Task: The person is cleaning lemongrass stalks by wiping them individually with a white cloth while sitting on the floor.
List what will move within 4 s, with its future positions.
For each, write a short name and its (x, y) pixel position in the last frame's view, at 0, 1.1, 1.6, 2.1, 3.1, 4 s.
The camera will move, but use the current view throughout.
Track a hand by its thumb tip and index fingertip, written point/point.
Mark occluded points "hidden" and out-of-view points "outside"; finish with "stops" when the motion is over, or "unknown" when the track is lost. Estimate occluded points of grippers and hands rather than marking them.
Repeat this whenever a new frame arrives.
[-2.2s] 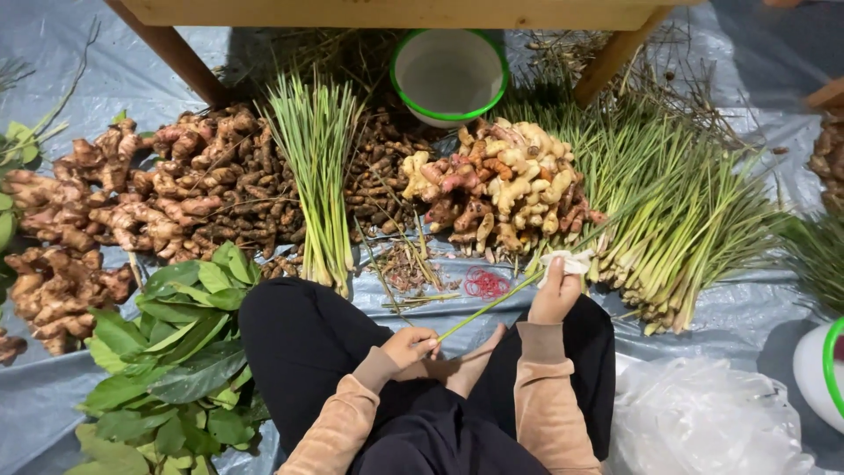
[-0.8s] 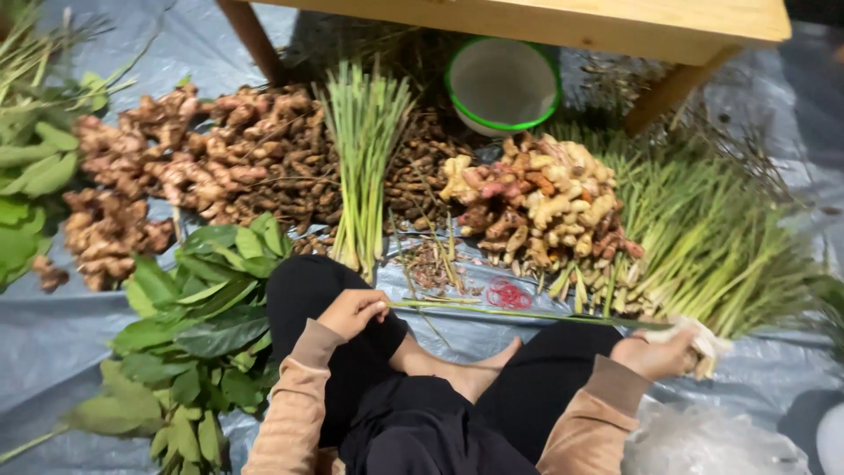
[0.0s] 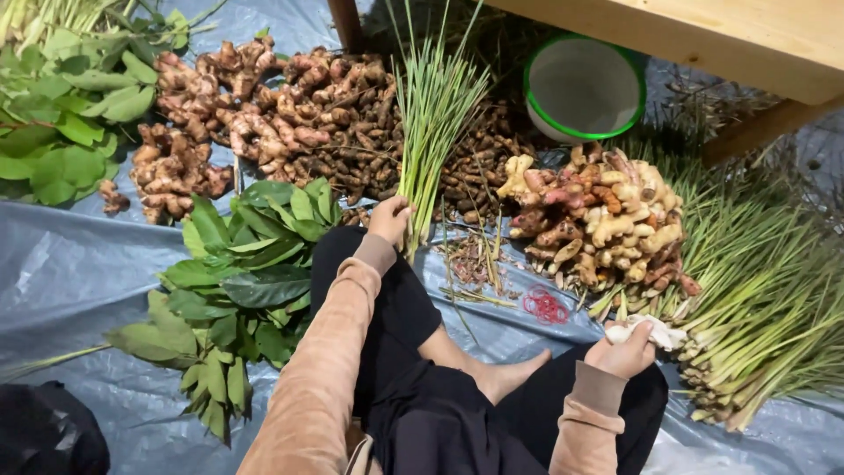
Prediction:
white cloth: (646, 331) (643, 327) (734, 347) (701, 317) (591, 315) (559, 318)
lemongrass stalk: hidden hidden hidden hidden (704, 261) (636, 258)
left hand: (411, 211)/(411, 206) (429, 222)/(420, 219) (432, 222)/(424, 219) (431, 226)/(425, 223) (547, 314)/(548, 320) (557, 325)/(551, 337)
right hand: (653, 321)/(646, 319) (655, 323)/(652, 321) (733, 334)/(727, 344) (696, 322)/(722, 332) (575, 314)/(575, 305) (585, 317)/(571, 297)

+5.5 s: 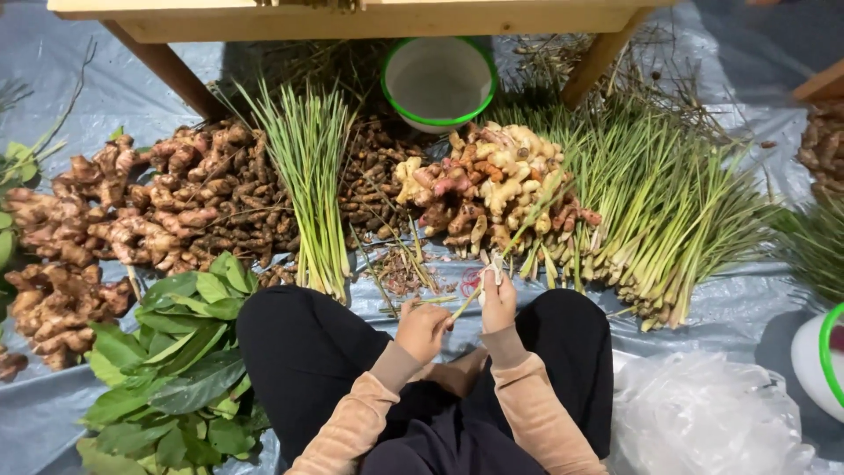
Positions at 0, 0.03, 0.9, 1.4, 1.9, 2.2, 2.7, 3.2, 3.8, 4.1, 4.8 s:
white cloth: (492, 274) (493, 275) (579, 275) (506, 273) (501, 277) (501, 278) (470, 283) (486, 281) (449, 302) (434, 309) (449, 289)
lemongrass stalk: (506, 251) (507, 251) (487, 284) (507, 266) (559, 233) (561, 231) (502, 195) (517, 246) (478, 195) (434, 184) (454, 207)
left hand: (452, 316)/(447, 328) (451, 316)/(446, 327) (376, 309)/(371, 315) (439, 300)/(437, 307) (451, 292)/(456, 298) (458, 292)/(455, 299) (454, 286)/(459, 287) (456, 296)/(449, 307) (448, 279)/(452, 267) (439, 271)/(449, 283) (447, 280)/(456, 277)
right hand: (491, 268)/(483, 270) (496, 268)/(487, 268) (589, 268)/(593, 262) (516, 264)/(498, 258) (510, 269)/(497, 270) (509, 268)/(496, 270) (461, 289)/(455, 278) (486, 274)/(476, 272) (441, 309)/(433, 300) (424, 311)/(415, 308) (442, 299)/(435, 306)

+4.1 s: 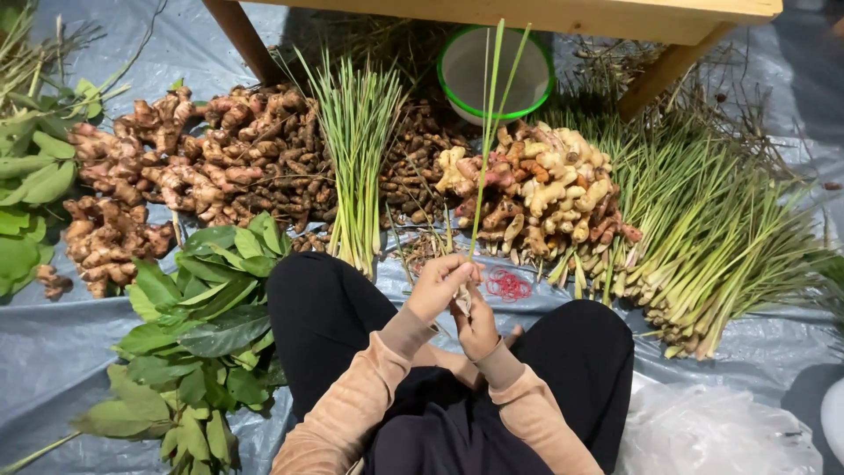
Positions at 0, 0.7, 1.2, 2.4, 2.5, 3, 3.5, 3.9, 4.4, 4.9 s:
white cloth: (463, 300) (478, 284) (494, 285) (509, 281) (524, 277) (540, 283) (599, 288) (623, 308) (571, 285) (570, 287)
lemongrass stalk: (483, 175) (497, 202) (557, 208) (543, 250) (547, 254) (553, 273) (568, 292) (442, 238) (331, 143) (339, 148)
left hand: (474, 262)/(483, 276) (479, 274)/(489, 272) (484, 295)/(482, 296) (469, 309)/(470, 318) (470, 312)/(471, 321) (476, 321)/(476, 327) (466, 318)/(463, 321) (415, 281)/(416, 278) (336, 208)/(331, 201) (344, 215)/(342, 211)
right hand: (453, 301)/(444, 296) (470, 292)/(461, 298) (494, 280)/(480, 287) (505, 276)/(493, 281) (525, 269)/(512, 276) (543, 271)/(530, 274) (611, 278)/(604, 278) (649, 292)/(637, 292) (588, 266)/(573, 269) (585, 270)/(572, 272)

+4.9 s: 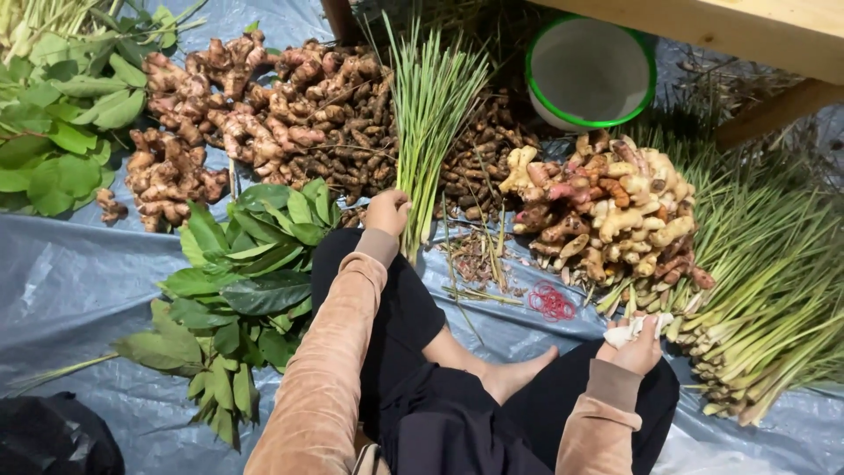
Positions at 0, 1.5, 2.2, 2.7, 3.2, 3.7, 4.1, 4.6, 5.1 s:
white cloth: (636, 329) (782, 443) (806, 343) (815, 335) (765, 310) (620, 294) (592, 297) (584, 289) (633, 298)
lemongrass stalk: hidden hidden hidden hidden outside (707, 251) (694, 234) (662, 221) (655, 291)
left hand: (408, 204)/(407, 200) (500, 325)/(500, 321) (500, 327)/(502, 323) (497, 332)/(497, 329) (548, 334)/(552, 325) (572, 318)/(566, 326) (571, 313)/(567, 328) (562, 322)/(561, 340) (551, 344)/(544, 361)
right hand: (658, 315)/(641, 314) (828, 466)/(811, 434) (806, 345)/(808, 357) (808, 341)/(813, 351) (773, 300)/(790, 299) (617, 282)/(619, 287) (622, 291)/(586, 280) (590, 289)/(569, 292) (646, 297)/(624, 299)

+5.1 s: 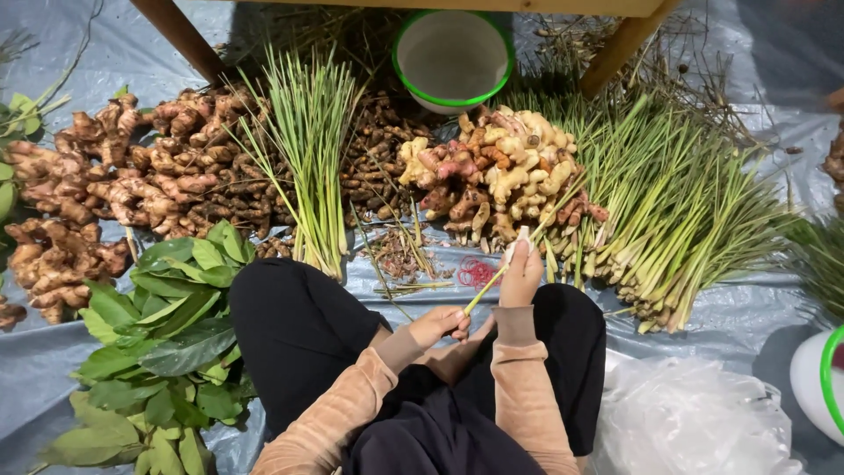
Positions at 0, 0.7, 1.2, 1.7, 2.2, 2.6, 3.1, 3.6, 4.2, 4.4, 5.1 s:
white cloth: (517, 247) (565, 255) (580, 258) (585, 265) (548, 251) (504, 250) (497, 251) (474, 249) (475, 254) (454, 250) (441, 254)
lemongrass stalk: (534, 235) (540, 270) (509, 279) (468, 267) (487, 198) (558, 200) (557, 200) (529, 196) (527, 195) (505, 188) (497, 190)
left hand: (464, 311)/(462, 329) (432, 316)/(424, 332) (380, 304)/(372, 322) (328, 278)/(329, 298) (375, 272)/(378, 292) (440, 279)/(444, 300) (445, 283)/(452, 301) (451, 290)/(458, 306) (448, 288)/(455, 302) (438, 279)/(446, 295) (432, 276)/(438, 293)
right hand: (526, 242)/(510, 250) (580, 249)/(564, 248) (598, 252)/(585, 252) (614, 258)/(597, 253) (578, 250)/(558, 235) (539, 250)/(507, 229) (530, 244)/(507, 218) (477, 239)/(483, 235) (489, 239)/(472, 244) (472, 240)/(449, 248) (454, 254)/(448, 247)

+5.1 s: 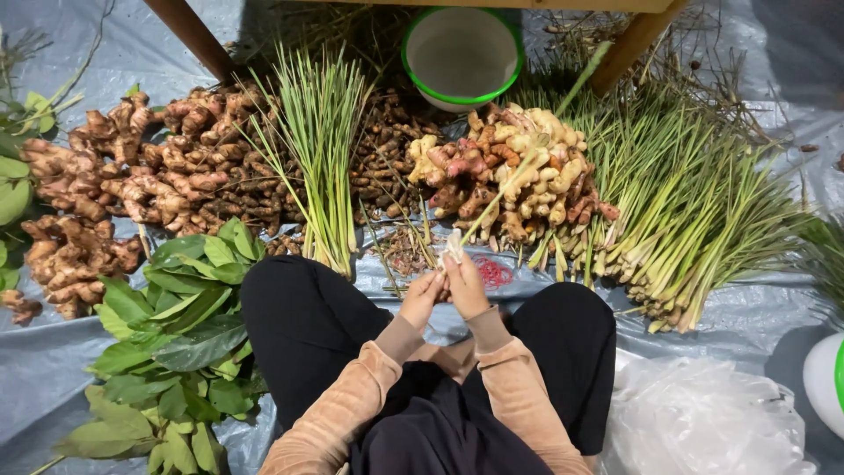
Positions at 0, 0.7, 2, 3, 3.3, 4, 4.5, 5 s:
white cloth: (451, 249) (499, 235) (573, 244) (618, 271) (525, 244) (498, 242) (451, 248) (433, 260)
lemongrass stalk: (508, 186) (518, 223) (521, 259) (394, 205) (478, 167) (560, 201) (535, 158) (448, 166)
left hand: (441, 272)/(447, 289) (446, 288)/(449, 304) (400, 285)/(397, 301) (319, 250)/(331, 271) (395, 249)/(407, 258) (454, 273)/(462, 293) (439, 263)/(443, 281) (420, 246)/(429, 240)
right hand: (464, 250)/(458, 243) (492, 243)/(485, 236) (577, 240)/(570, 233) (630, 264)/(613, 263) (531, 240)/(523, 234) (490, 241)/(481, 246) (454, 245)/(449, 253) (425, 272)/(424, 275)

